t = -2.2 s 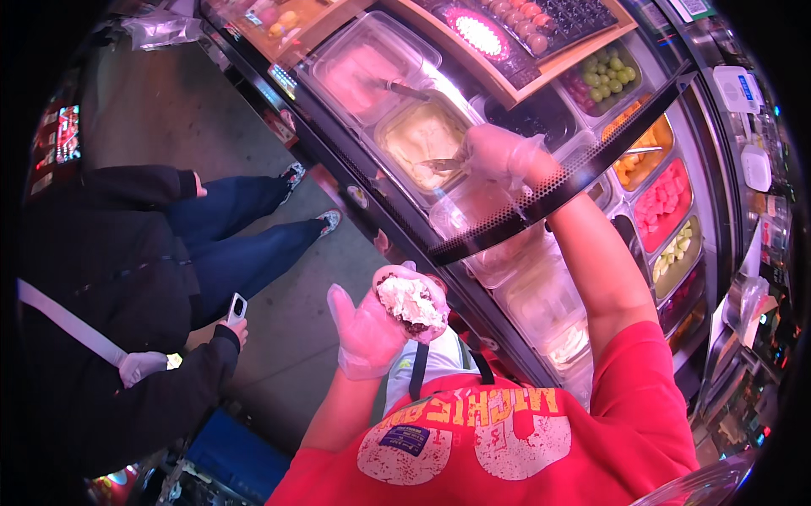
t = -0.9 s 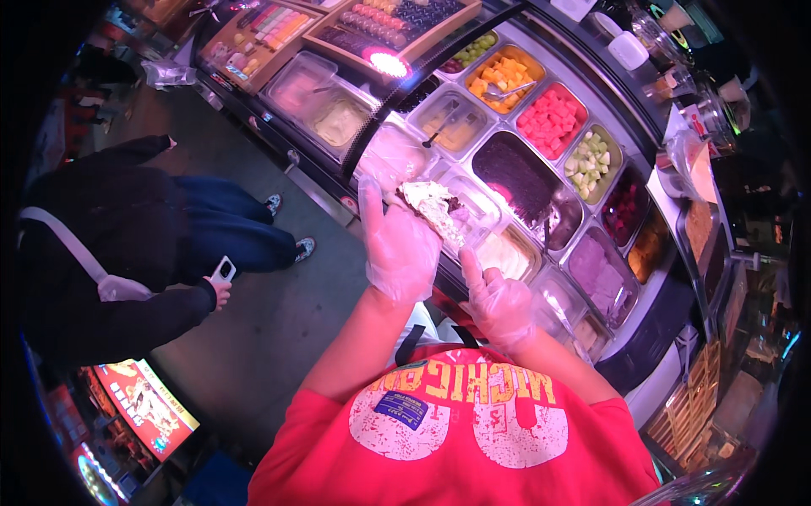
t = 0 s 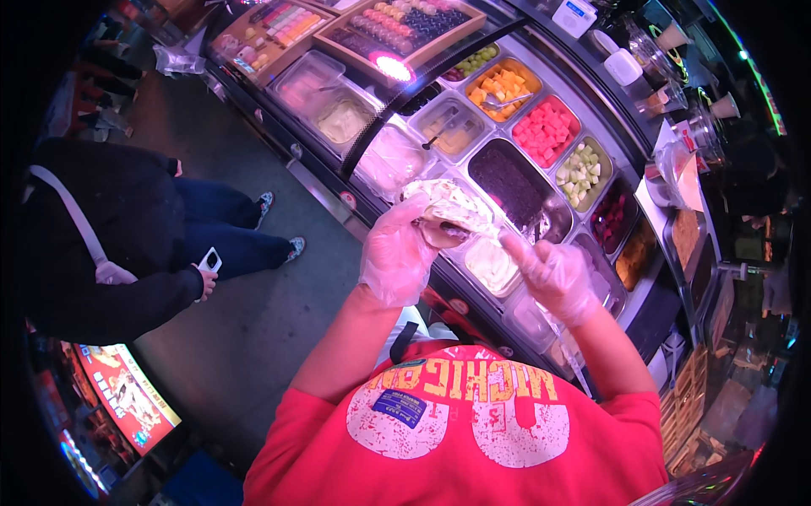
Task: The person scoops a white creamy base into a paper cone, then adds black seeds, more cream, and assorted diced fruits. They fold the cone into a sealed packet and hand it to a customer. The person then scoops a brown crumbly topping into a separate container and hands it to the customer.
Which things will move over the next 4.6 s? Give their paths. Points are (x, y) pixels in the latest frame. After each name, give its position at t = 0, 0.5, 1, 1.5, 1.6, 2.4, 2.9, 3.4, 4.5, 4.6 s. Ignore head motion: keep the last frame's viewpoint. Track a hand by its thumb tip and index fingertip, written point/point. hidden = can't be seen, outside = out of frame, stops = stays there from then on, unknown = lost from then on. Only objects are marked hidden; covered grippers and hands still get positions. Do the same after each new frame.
cream-filled dough wrapper: (442, 213) (401, 196) (335, 196) (309, 191) (308, 188) (358, 167) (459, 221) (485, 226) (457, 196) (454, 196)
metal cream spatula: (488, 229) (463, 215) (455, 173) (367, 118) (366, 119) (451, 169) (513, 239) (542, 249) (497, 255) (500, 257)
left hand: (412, 200)/(442, 186) (376, 186)/(407, 173) (293, 187)/(340, 177) (262, 185)/(312, 177) (261, 182)/(311, 173) (307, 157)/(363, 144) (412, 181)/(459, 186) (454, 194)/(485, 192) (414, 170)/(446, 162) (410, 170)/(442, 161)
right hand: (532, 258)/(503, 236) (514, 242)/(483, 221) (462, 181)/(462, 185) (375, 126)/(377, 122) (377, 127)/(380, 125) (473, 193)/(477, 197) (545, 271)/(534, 249) (576, 278)/(567, 255) (526, 296)/(521, 275) (528, 299)/(526, 279)

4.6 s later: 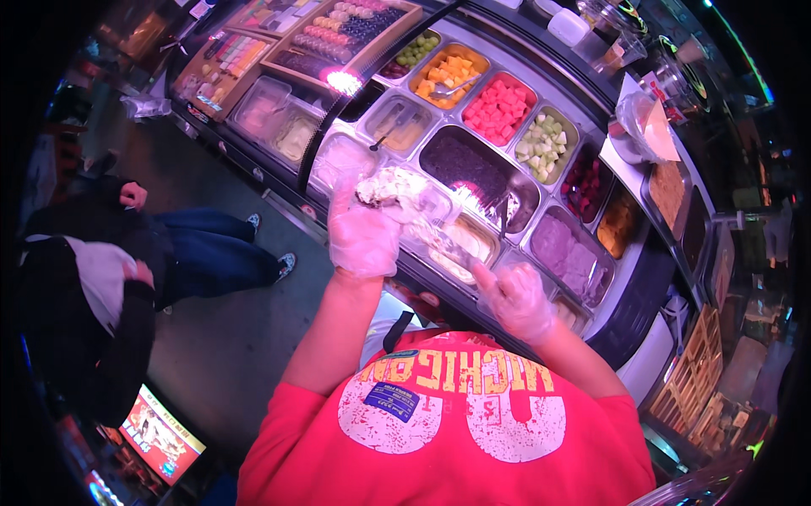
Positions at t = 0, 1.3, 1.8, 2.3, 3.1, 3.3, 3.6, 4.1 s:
cream-filled dough wrapper: (393, 192) (419, 215) (402, 211) (488, 247) (573, 241) (573, 235) (564, 243) (541, 232)
metal cream spatula: (449, 245) (491, 237) (515, 263) (486, 276) hidden hidden hidden hidden
orange peach slice: hidden hidden hidden hidden hidden (604, 228) (568, 231) (542, 229)
left hand: (344, 176)/(377, 161) (376, 190)/(414, 179) (335, 190)/(398, 174) (449, 205)/(490, 215) (555, 200)/(573, 218) (563, 201)/(574, 216) (567, 217)/(566, 222) (545, 218)/(541, 210)
right hand: (488, 283)/(477, 264) (539, 274)/(525, 250) (534, 288)/(523, 275) (499, 287)/(496, 286) (597, 241)/(598, 233) (600, 235)/(603, 226) (565, 235)/(567, 226) (593, 231)/(594, 231)

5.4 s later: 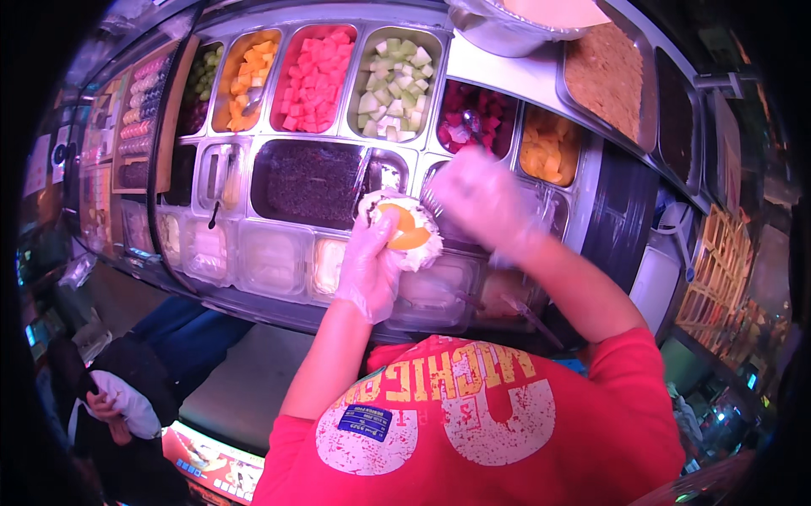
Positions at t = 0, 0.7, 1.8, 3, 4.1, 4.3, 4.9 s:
cream-filled dough wrapper: (400, 231) (387, 221) (421, 175) (384, 203) (327, 175) (330, 141) (301, 147)
metal serving spoon: (474, 129) (467, 136) (485, 164) (425, 193) hidden hidden (460, 129)
orange peach slice: (398, 218) (379, 208) (414, 153) (377, 184) (316, 160) (322, 128) (296, 133)
orange peach slice: (411, 239) (398, 234) (423, 178) (384, 211) (327, 183) (329, 151) (303, 156)
red dragon fruit chunk: hidden hidden (452, 149) (371, 202) (308, 184) (305, 156) (287, 151)
red dragon fruit chunk: hidden hidden (468, 149) (403, 189) (355, 148) (356, 107) hidden
left hand: (387, 214)/(395, 196) (395, 228)/(374, 185) (390, 144)/(408, 135) (357, 177)/(374, 158) (281, 146)/(318, 140) (282, 122)/(320, 111) (251, 122)/(301, 119)
right hand: (438, 189)/(445, 182) (466, 135)/(477, 138) (507, 188)/(506, 199) (470, 220)/(465, 204) (416, 104)/(421, 100) (396, 84)/(405, 92) (403, 113)/(408, 110)

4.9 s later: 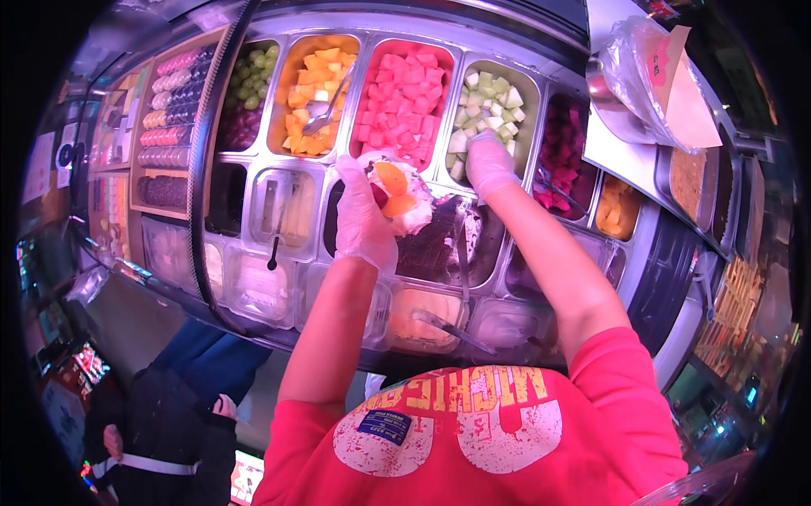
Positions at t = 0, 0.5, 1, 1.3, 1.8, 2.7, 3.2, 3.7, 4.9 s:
cream-filled dough wrapper: (395, 194) (386, 201) (402, 218) (410, 213) (405, 221) (329, 250) (316, 206) (309, 228) (291, 204)
orange peach slice: (389, 177) (388, 192) (384, 202) (394, 195) (390, 202) (310, 239) (306, 196) (292, 218) (275, 198)
orange peach slice: (398, 205) (400, 219) (402, 233) (410, 228) (403, 236) (329, 268) (318, 227) (313, 244) (297, 219)
red dragon fruit chunk: (378, 196) (381, 218) (379, 225) (389, 218) (383, 226) (310, 260) (307, 215) hidden hidden
red dragon fruit chunk: hidden hidden (409, 210) (420, 205) (414, 213) (340, 251) (329, 239) (320, 227) (303, 200)
pale green melon chunk: hidden hidden hidden hidden (430, 164) (332, 235) (324, 190) (311, 213) (291, 189)
pink watermelon cube: hidden hidden hidden hidden hidden hidden (314, 225) (298, 238) (283, 214)
left hand: (335, 159)/(390, 158) (332, 185)/(390, 176) (333, 198)/(395, 176) (338, 190)/(402, 173) (336, 197)/(398, 182) (262, 231)/(323, 209) (264, 189)/(322, 177) (256, 210)/(307, 195) (240, 204)/(288, 182)
right hand: (474, 150)/(477, 145) (397, 223)/(405, 176) (453, 164)/(455, 158) (483, 161)/(483, 154) (443, 189)/(433, 163) (395, 138)/(388, 126) (328, 236)/(316, 221) (321, 148)/(326, 137) (286, 188)/(284, 167)

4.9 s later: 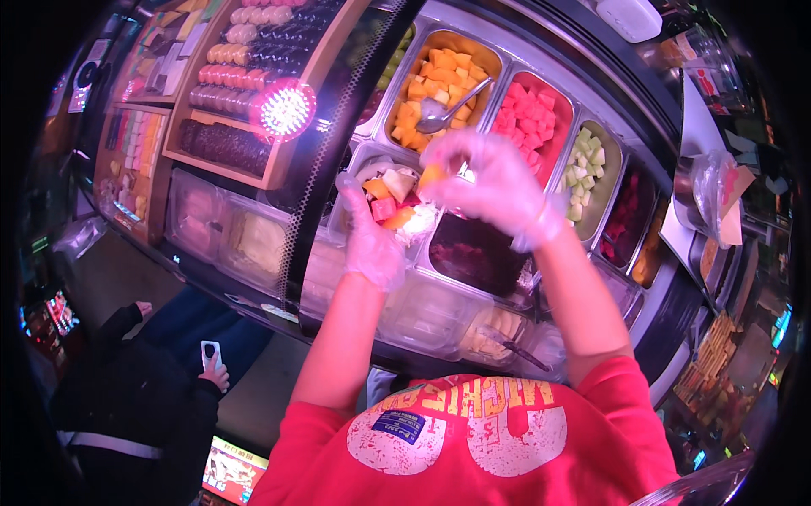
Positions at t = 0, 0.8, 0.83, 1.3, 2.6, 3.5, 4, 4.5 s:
cream-filled dough wrapper: (395, 200) (399, 211) (400, 211) (412, 219) (419, 235) (423, 263) (436, 293) (460, 314)
orange peach slice: (376, 188) (376, 199) (377, 199) (393, 204) (410, 218) (402, 237) (414, 268) (431, 288)
pale green melon chunk: (399, 185) (398, 196) (399, 196) (415, 202) hidden (425, 237) (436, 266) (457, 270)
pink watermelon cube: (383, 209) (383, 221) (385, 221) (399, 226) (411, 243) (406, 262) (418, 290) (442, 293)
yellow mango chunk: (431, 176) (412, 220) (414, 220) (428, 229) hidden (439, 259) (453, 283) (469, 295)
yellow mango chunk: hidden hidden hidden hidden (434, 271) (410, 292) (423, 319) (443, 322)
left hand: (337, 185)/(389, 174) (338, 196)/(397, 180) (341, 194)/(400, 180) (362, 191)/(408, 185) (372, 204)/(429, 193) (372, 232)/(416, 219) (389, 264)/(424, 239) (434, 264)/(445, 240)
right hand: (432, 190)/(429, 165) (436, 106)/(443, 103) (437, 105)/(443, 102) (439, 103)/(441, 93) (446, 282)/(443, 265) (466, 235)/(467, 253) (502, 241)/(494, 241) (526, 323)/(513, 245)

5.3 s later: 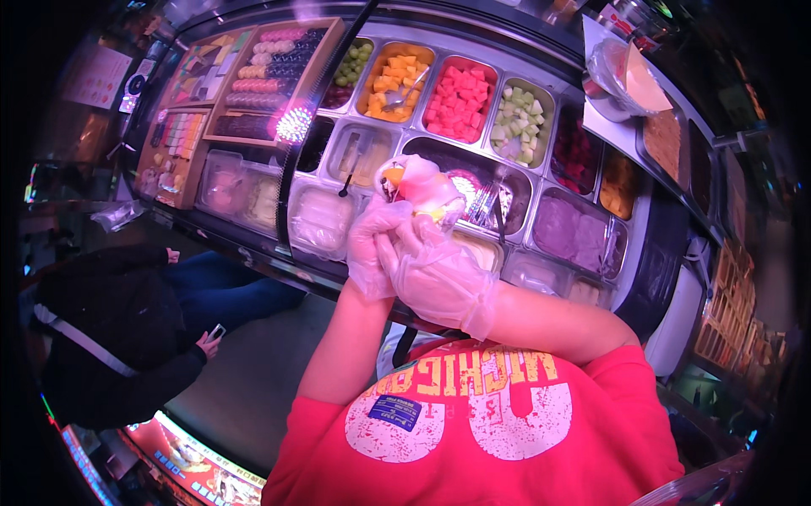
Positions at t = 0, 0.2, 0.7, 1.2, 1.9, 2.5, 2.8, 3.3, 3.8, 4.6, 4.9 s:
cream-filled dough wrapper: (416, 192) (416, 204) (437, 232) (420, 211) (346, 173) (362, 209) (373, 219) (388, 211) (386, 203) (401, 188) (462, 229)
orange peach slice: (393, 175) (385, 187) (408, 223) (402, 201) (344, 170) (347, 184) (369, 200) hidden hidden hidden hidden
yellow mango chunk: (432, 214) (424, 224) (452, 254) (442, 221) hidden hidden hidden hidden hidden hidden hidden
left hand: (388, 204)/(414, 170) (408, 217)/(415, 176) (443, 246)/(427, 204) (441, 228)/(416, 187) (378, 208)/(355, 151) (334, 206)/(371, 174) (359, 180)/(389, 189) (377, 181)/(403, 193) (380, 179)/(407, 192) (398, 211)/(397, 163) (485, 198)/(483, 180)
right hand: (403, 273)/(384, 235) (429, 295)/(410, 266) (479, 235)/(474, 232) (476, 212)/(477, 205) (348, 189)/(353, 147) (376, 177)/(377, 147) (366, 185)/(372, 182) (379, 150)/(388, 152) (364, 125)/(370, 126) (428, 230)/(442, 177) (521, 210)/(473, 199)

